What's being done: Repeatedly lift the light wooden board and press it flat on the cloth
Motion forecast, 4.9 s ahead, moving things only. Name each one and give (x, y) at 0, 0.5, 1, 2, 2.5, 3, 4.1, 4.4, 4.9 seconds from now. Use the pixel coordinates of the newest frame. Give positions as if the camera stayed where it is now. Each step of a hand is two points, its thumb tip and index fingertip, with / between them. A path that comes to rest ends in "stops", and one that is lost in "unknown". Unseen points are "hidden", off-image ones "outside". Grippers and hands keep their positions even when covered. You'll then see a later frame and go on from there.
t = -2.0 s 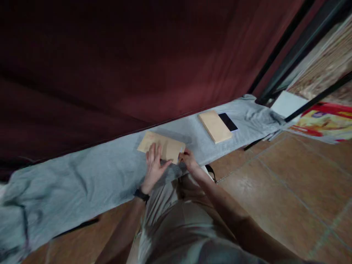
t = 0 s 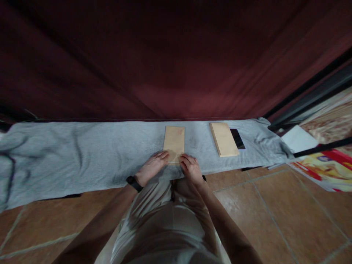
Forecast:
left hand: (166, 164)/(172, 159) (169, 159)/(173, 159) (175, 158)/(179, 153) (178, 143)/(179, 134) (180, 139)/(183, 133) (179, 152)/(183, 145) (171, 172)/(171, 158) (167, 172)/(166, 158) unknown
right hand: (182, 164)/(179, 159) (180, 166)/(178, 160) (181, 159)/(179, 160) (173, 169)/(174, 156) (173, 169)/(174, 156) (174, 168)/(173, 158) (174, 170)/(175, 159) (178, 169)/(179, 158) (179, 168)/(179, 157)

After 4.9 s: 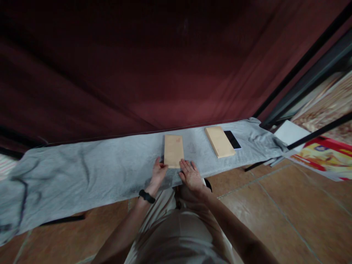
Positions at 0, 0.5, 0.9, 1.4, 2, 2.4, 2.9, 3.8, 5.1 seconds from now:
thin tan board (envelope-like): (174, 151) (177, 144) (177, 149) (174, 153) (174, 153) (174, 153) (174, 153) (174, 153) (177, 148)
right hand: (180, 173)/(180, 163) (185, 158)/(181, 158) (180, 165)/(177, 169) (177, 172)/(175, 163) (176, 173)/(176, 163) (179, 172)/(175, 167) (187, 165)/(185, 157) (191, 160)/(189, 155) (179, 153)/(174, 150)

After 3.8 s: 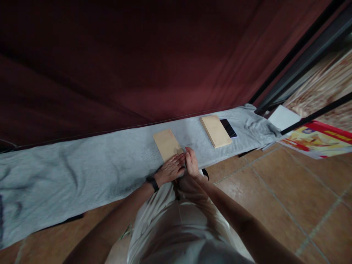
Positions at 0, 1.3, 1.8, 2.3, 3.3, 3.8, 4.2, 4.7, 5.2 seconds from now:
thin tan board (envelope-like): (169, 147) (172, 142) (176, 148) stops
left hand: (185, 170)/(188, 159) (174, 153)/(171, 149) (175, 168)/(177, 170) (183, 178)/(177, 164) (184, 151)/(185, 143) (181, 139)/(182, 132) (183, 150)/(186, 144) (179, 171)/(183, 161) (172, 166)/(177, 159)
right hand: (188, 153)/(185, 148) (175, 147)/(169, 144) (177, 171)/(174, 160) (180, 175)/(177, 163) (187, 171)/(183, 162) (187, 171)/(183, 161) (187, 170)/(183, 161) (187, 171)/(183, 162) (162, 168)/(158, 155)

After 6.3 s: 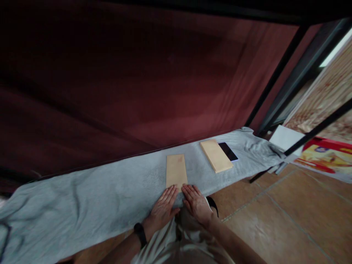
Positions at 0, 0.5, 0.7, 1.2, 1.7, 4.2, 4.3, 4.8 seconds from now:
thin tan board (envelope-like): (177, 172) (177, 172) (177, 172) (177, 172) (177, 172) (179, 164) (177, 168) (175, 172)
left hand: (178, 209)/(179, 190) (173, 206)/(175, 190) (175, 196)/(178, 183) (185, 169)/(186, 161) (183, 172)/(185, 163) (178, 182)/(178, 181) (180, 184)/(180, 183) (173, 184)/(172, 180)
right hand: (185, 201)/(182, 189) (179, 206)/(176, 192) (182, 204)/(178, 192) stops

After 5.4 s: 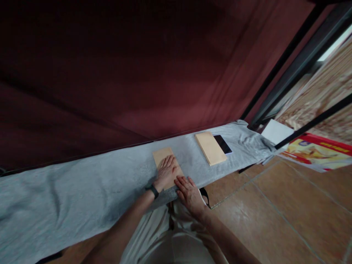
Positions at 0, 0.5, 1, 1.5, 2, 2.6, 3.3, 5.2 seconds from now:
left hand: (176, 168)/(177, 159) (176, 165)/(177, 156) (178, 190)/(183, 178) (178, 201)/(180, 185) (171, 180)/(175, 170) (166, 164)/(163, 156) (172, 183)/(172, 172) (165, 182)/(160, 175)
right hand: (178, 192)/(174, 181) (179, 191)/(175, 181) (180, 190)/(178, 177) (180, 194)/(177, 181) (180, 194)/(174, 184) (183, 187)/(178, 178) (180, 171)/(177, 171) (175, 192)/(175, 180)

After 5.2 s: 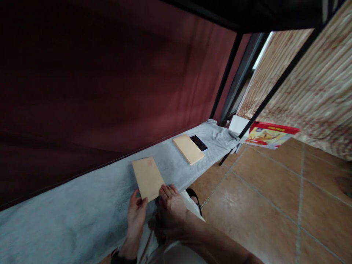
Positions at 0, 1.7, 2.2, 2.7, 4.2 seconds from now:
thin tan board (envelope-like): (149, 178) (157, 179) (157, 180) (156, 178) (148, 176)
left hand: (147, 196)/(141, 190) (161, 178)/(159, 170) (161, 173)/(162, 164) (171, 193)/(173, 180) (148, 188)/(146, 182)
right hand: (160, 203)/(159, 190) (169, 184)/(172, 188) (169, 184)/(172, 189) (173, 184)/(176, 190) (161, 203)/(156, 193)

